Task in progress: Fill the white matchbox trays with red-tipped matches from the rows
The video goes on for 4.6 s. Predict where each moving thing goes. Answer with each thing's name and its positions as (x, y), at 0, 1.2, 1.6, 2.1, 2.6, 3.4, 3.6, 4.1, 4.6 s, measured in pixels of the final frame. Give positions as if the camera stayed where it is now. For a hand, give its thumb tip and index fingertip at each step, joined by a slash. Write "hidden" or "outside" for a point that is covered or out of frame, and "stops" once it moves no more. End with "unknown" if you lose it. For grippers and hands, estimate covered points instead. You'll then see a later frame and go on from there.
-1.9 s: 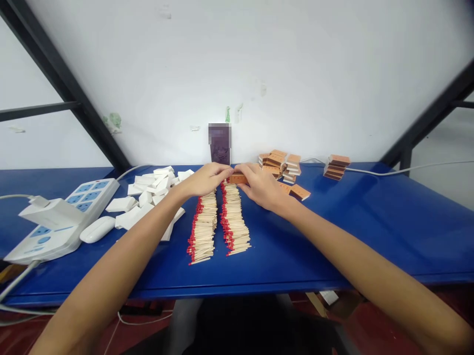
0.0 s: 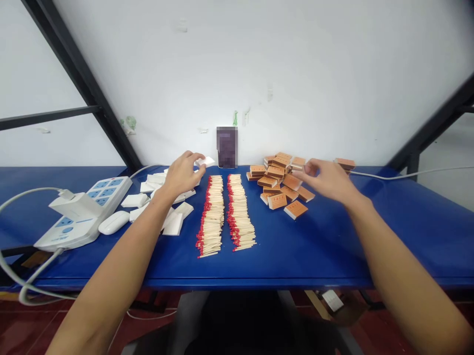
white matchbox tray: (207, 162) (202, 177) (197, 173) hidden hidden hidden hidden hidden hidden
orange matchbox sleeve: (295, 209) (284, 207) (273, 198) (243, 180) (242, 174) (242, 170) (238, 173) (227, 163) (228, 163)
white matchbox tray: hidden (291, 215) (264, 200) (232, 183) (234, 179) hidden hidden hidden hidden
left hand: (206, 165)/(206, 161) (202, 180)/(206, 177) (203, 172)/(202, 175) (230, 170)/(231, 175) (237, 178)/(237, 179) (239, 174)/(244, 176) (236, 174)/(241, 173) (218, 161)/(220, 159) (221, 163)/(223, 160)
right hand: (293, 174)/(308, 178) (293, 220)/(276, 197) (263, 209)/(256, 194) (242, 186)/(244, 179) (244, 178)/(242, 174) (239, 178)/(234, 174) (240, 176)/(240, 175) (241, 191)/(250, 196) (242, 193)/(242, 195)

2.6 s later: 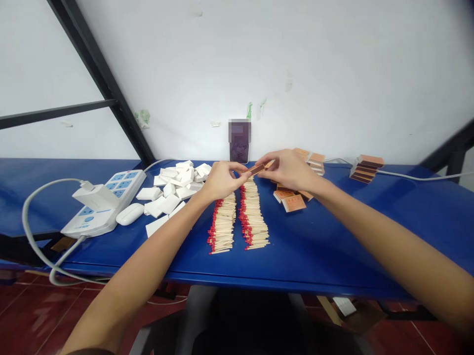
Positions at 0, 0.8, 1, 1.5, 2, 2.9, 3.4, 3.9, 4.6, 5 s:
orange matchbox sleeve: (256, 169) (256, 165) (252, 168) (240, 157) (241, 158) (256, 178) (256, 175) (264, 177) (323, 160) hidden
white matchbox tray: (247, 175) hidden hidden hidden hidden (246, 178) (247, 175) (248, 178) (225, 159) (197, 164)
left hand: (251, 173)/(250, 174) (254, 169)/(258, 171) (250, 168)/(255, 168) (231, 155)/(233, 153) (234, 158)/(236, 154) (245, 181)/(250, 172) (245, 177)/(245, 175) (242, 180)/(244, 177) (218, 162)/(219, 159) (199, 166)/(198, 161)
right hand: (257, 173)/(255, 170) (253, 173)/(247, 169) (254, 172)/(253, 171) (254, 187)/(263, 193) (255, 189)/(255, 192) (256, 184)/(251, 177) (257, 179)/(252, 174) (263, 180)/(261, 178) (311, 161)/(318, 159) (314, 175)/(320, 174)

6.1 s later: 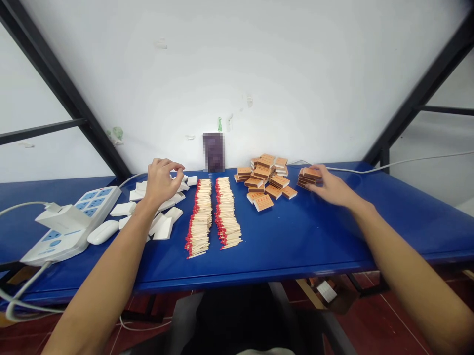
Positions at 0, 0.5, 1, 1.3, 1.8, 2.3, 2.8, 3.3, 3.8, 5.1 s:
orange matchbox sleeve: (311, 172) (291, 161) (226, 169) (224, 167) (224, 161) (223, 160) (224, 170) (226, 177) (232, 180) (279, 167)
white matchbox tray: hidden hidden (218, 173) (215, 170) (217, 160) (220, 159) (216, 173) (218, 178) (220, 181) (174, 173)
left hand: (182, 170)/(186, 172) (192, 173)/(197, 174) (222, 163)/(222, 170) (220, 164)/(218, 166) (216, 164)/(218, 162) (219, 165)/(224, 156) (217, 179)/(225, 172) (219, 183)/(225, 179) (218, 185)/(222, 178) (178, 178)/(178, 171)
right hand: (307, 184)/(307, 170) (285, 168)/(287, 154) (232, 172)/(222, 164) (229, 170)/(224, 162) (222, 168)/(217, 157) (221, 169)/(214, 158) (229, 174)/(228, 168) (227, 179)/(224, 176) (233, 181)/(234, 180) (281, 171)/(286, 169)

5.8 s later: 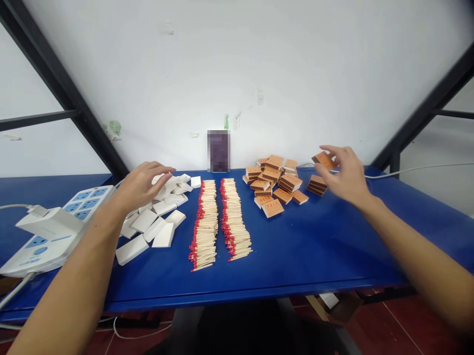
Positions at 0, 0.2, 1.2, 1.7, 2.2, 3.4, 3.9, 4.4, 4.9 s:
orange matchbox sleeve: (324, 160) (292, 165) (240, 177) (233, 180) (239, 184) (236, 182) (234, 189) (242, 191) (278, 165)
white matchbox tray: hidden (286, 164) (234, 184) hidden hidden (226, 185) (223, 190) (229, 191) (230, 189)
left hand: (171, 177)/(177, 174) (175, 178)/(183, 169) (237, 181)/(237, 176) (241, 192)/(246, 168) (235, 194)/(245, 175) (227, 190)/(233, 179) (226, 194)/(231, 186) (226, 197)/(230, 190) (224, 193)/(228, 188)
right hand: (316, 166)/(316, 152) (284, 172)/(283, 160) (244, 173)/(249, 164) (239, 179)/(239, 172) (241, 179)/(239, 178) (239, 186)/(244, 182) (238, 193)/(238, 191) (247, 195)/(247, 191) (278, 173)/(281, 167)

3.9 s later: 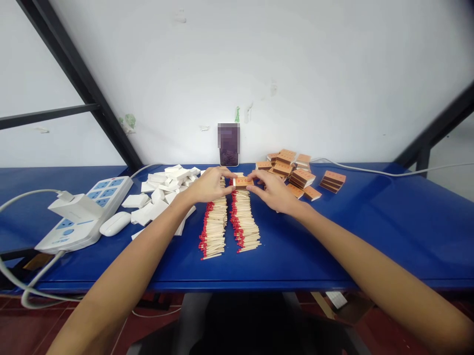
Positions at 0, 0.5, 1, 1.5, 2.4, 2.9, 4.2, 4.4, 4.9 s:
orange matchbox sleeve: (243, 182) (251, 185) (290, 158) (304, 159) (304, 159) hidden hidden hidden hidden
white matchbox tray: (233, 182) (238, 185) (239, 182) (210, 161) hidden hidden hidden hidden hidden
orange matchbox sleeve: (335, 177) (335, 177) (335, 177) (335, 177) (324, 150) (249, 179) (233, 183) (225, 183) (228, 183)
white matchbox tray: hidden hidden hidden hidden hidden (238, 179) (221, 183) (214, 183) (214, 185)
left hand: (235, 187)/(240, 179) (235, 189)/(238, 183) (233, 185)/(237, 181) (206, 166)/(208, 156) (219, 169)/(221, 165) (230, 176)/(240, 170) (222, 186)/(227, 177) (213, 188)/(218, 180) (208, 192)/(212, 185)
right hand: (248, 186)/(247, 184) (256, 189)/(256, 185) (289, 167)/(293, 161) (319, 162)/(324, 162) (317, 160)/(323, 149) (252, 186)/(249, 171) (239, 189)/(236, 183) (231, 188)/(227, 182) (237, 186)/(233, 183)

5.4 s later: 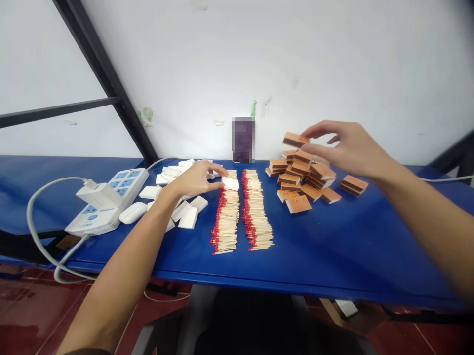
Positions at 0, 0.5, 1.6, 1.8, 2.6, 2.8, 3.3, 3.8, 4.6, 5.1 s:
orange matchbox sleeve: (295, 140) (330, 147) (323, 158) (323, 158) hidden hidden hidden hidden hidden hidden
white matchbox tray: (230, 183) (223, 159) (209, 166) (211, 166) hidden hidden hidden hidden hidden hidden
orange matchbox sleeve: (355, 182) (355, 182) (370, 189) (348, 214) (257, 170) (249, 169) (236, 163) (236, 169) (259, 159) (331, 149)
white matchbox tray: hidden hidden hidden hidden (244, 172) (238, 172) (225, 163) (224, 171) (229, 174) (225, 157)
orange matchbox: (352, 189) (352, 189) (360, 197) (341, 224) hidden hidden hidden hidden (341, 222) (341, 222)
left hand: (225, 184)/(229, 179) (217, 164)/(217, 159) (214, 165)/(214, 161) (217, 164)/(220, 159) (243, 163)/(250, 176) (237, 161)/(241, 175) (227, 164)/(231, 162) (226, 173)/(230, 168) (224, 176)/(227, 172) (218, 162)/(221, 156)
right hand: (303, 146)/(301, 142) (333, 153)/(339, 149) (363, 202)/(357, 183) (350, 224)/(338, 205) (270, 174)/(248, 163) (259, 171)/(240, 160) (239, 168)/(232, 158) (236, 175)/(232, 167) (260, 164)/(258, 160) (322, 152)/(333, 146)

